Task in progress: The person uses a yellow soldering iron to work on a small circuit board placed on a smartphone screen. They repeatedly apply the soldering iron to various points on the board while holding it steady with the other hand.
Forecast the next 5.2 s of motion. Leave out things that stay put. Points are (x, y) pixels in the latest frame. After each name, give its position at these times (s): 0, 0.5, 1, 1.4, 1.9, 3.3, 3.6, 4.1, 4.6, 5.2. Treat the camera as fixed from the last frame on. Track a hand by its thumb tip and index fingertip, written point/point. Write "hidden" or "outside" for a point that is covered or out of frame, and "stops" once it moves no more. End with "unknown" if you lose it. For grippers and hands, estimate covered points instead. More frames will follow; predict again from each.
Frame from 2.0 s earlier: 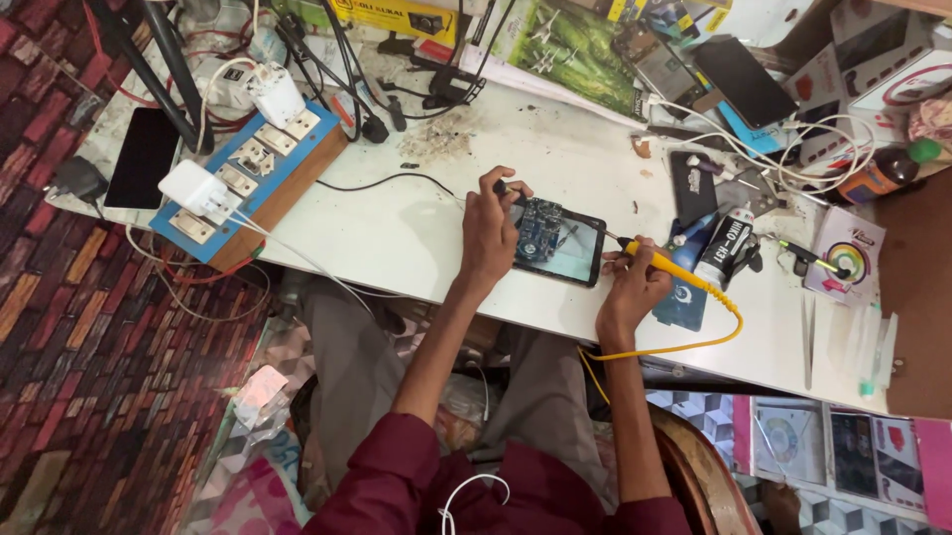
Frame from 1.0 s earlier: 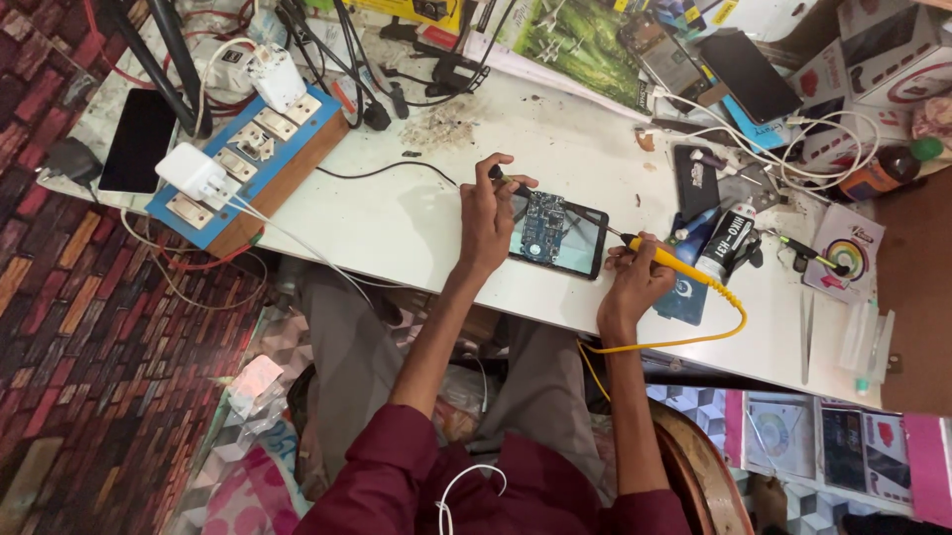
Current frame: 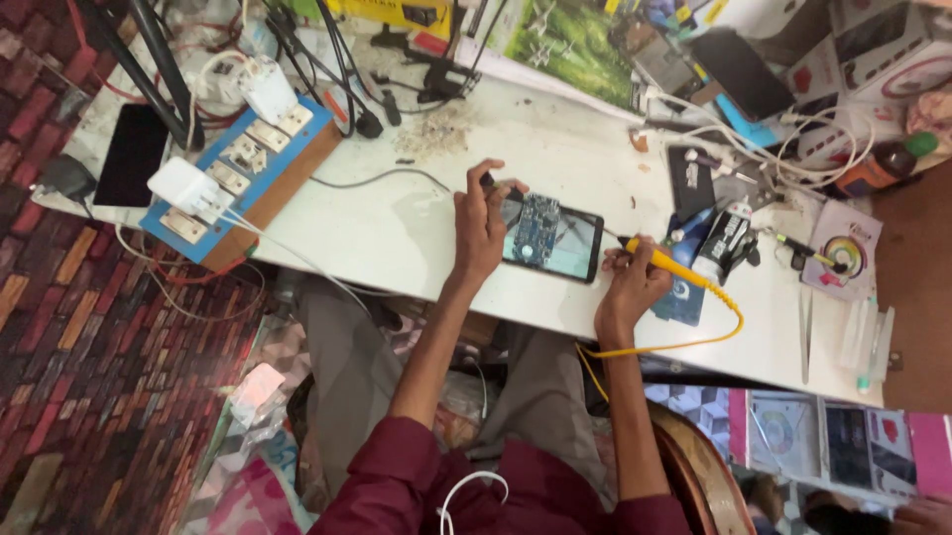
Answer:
small black and green screwdriver: (498, 186) (500, 182) (497, 181) (496, 181) (494, 181) (488, 180) (487, 180) (487, 177) (485, 173) (489, 168)
left hand: (501, 184)/(502, 164) (502, 178)/(504, 161) (499, 179)/(502, 160) (495, 181)/(498, 157) (496, 177)/(496, 158) (486, 182)/(489, 157) (489, 180)/(490, 157) (488, 177)/(488, 154) (487, 171)/(487, 150) (490, 164)/(489, 145)
right hand: (647, 239)/(633, 237) (643, 234)/(633, 235) (646, 235)/(632, 235) (666, 242)/(643, 240) (659, 259)/(643, 256) (640, 252)/(628, 259) (639, 251)/(627, 262) (634, 247)/(626, 259) (632, 245)/(624, 255) (635, 239)/(625, 250)

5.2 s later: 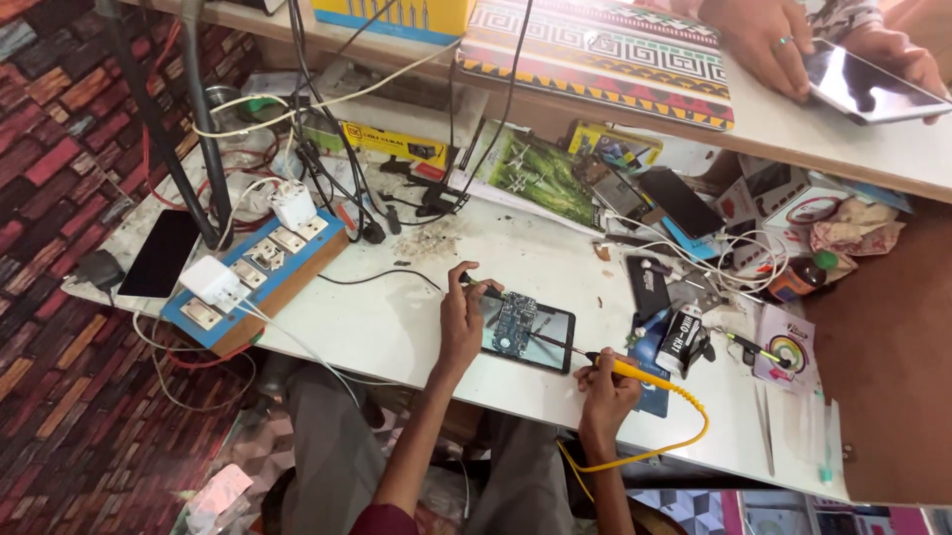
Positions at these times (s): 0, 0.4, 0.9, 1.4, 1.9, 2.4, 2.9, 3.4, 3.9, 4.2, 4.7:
yellow soldering iron: (623, 369) (627, 367) (638, 369) (635, 350) (630, 350) (628, 350) (628, 350) (628, 352) (632, 355) (635, 362) (636, 364)
right hand: (608, 350)/(600, 359) (611, 348)/(603, 356) (627, 349)/(616, 357) (623, 332)/(613, 339) (619, 333)/(609, 341) (616, 332)/(605, 338) (615, 332)/(606, 339) (614, 335)/(605, 343) (620, 339)/(609, 345) (625, 346)/(612, 349) (624, 347)/(617, 356)

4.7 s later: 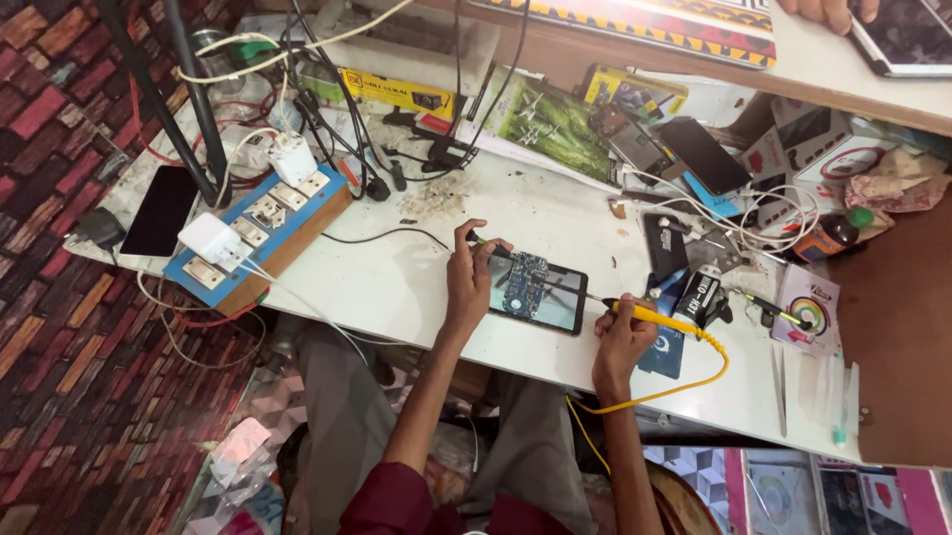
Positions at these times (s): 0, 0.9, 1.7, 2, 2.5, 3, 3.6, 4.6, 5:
yellow soldering iron: (641, 312) (634, 309) (638, 318) (637, 318) (635, 318) (627, 315) (640, 325) (652, 328) (650, 328)
right hand: (630, 295)/(622, 304) (619, 293)/(613, 303) (623, 301)/(619, 310) (624, 301)/(620, 310) (621, 299)/(616, 310) (613, 299)/(609, 308) (628, 308)/(627, 315) (642, 309)/(636, 319) (640, 310)/(634, 321)

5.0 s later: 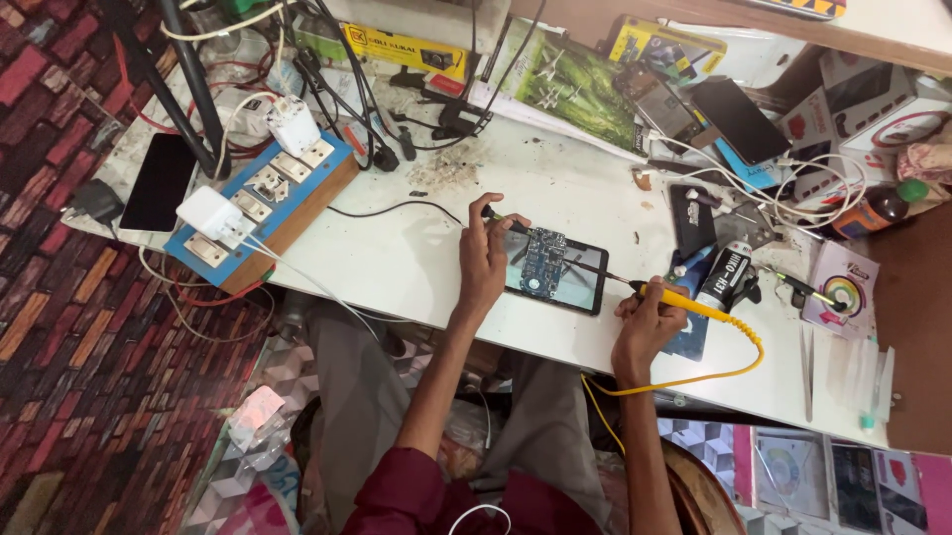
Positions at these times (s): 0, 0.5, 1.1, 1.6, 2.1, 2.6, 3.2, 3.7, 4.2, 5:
right hand: (658, 278)/(651, 290) (656, 279)/(651, 290) (658, 280)/(651, 292) (657, 280)/(651, 293) (654, 278)/(648, 291) (650, 276)/(644, 289) (650, 275)/(643, 289) (645, 273)/(638, 286) (638, 272)/(630, 280) (646, 274)/(638, 284)

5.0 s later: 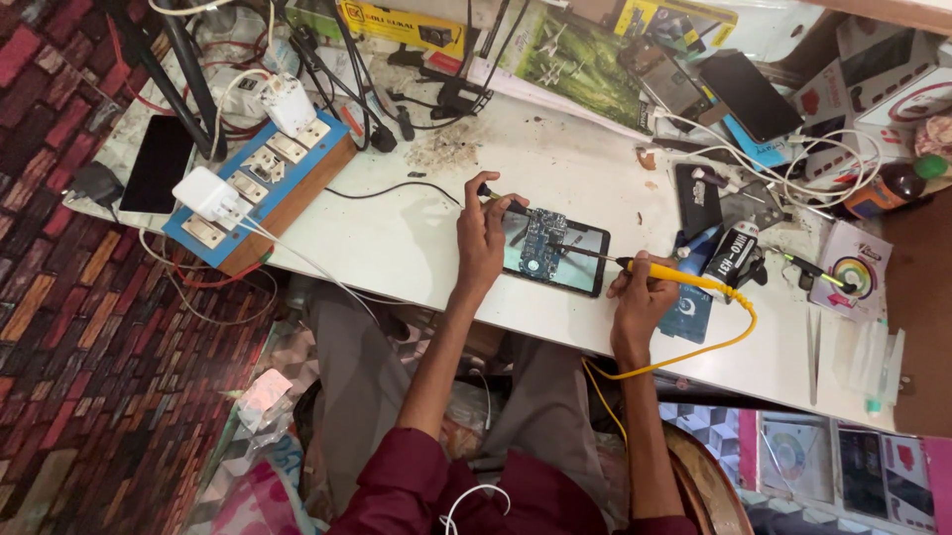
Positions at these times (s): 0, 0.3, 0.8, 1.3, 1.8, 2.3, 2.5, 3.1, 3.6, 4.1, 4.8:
yellow soldering iron: (656, 270) (661, 273) (672, 277) (671, 275) (671, 278) stops
right hand: (644, 253)/(636, 263) (650, 255)/(643, 266) (662, 258)/(655, 272) (660, 256)/(653, 269) (660, 261)/(656, 273) (662, 260)/(657, 273) (661, 263)/(656, 275) stops

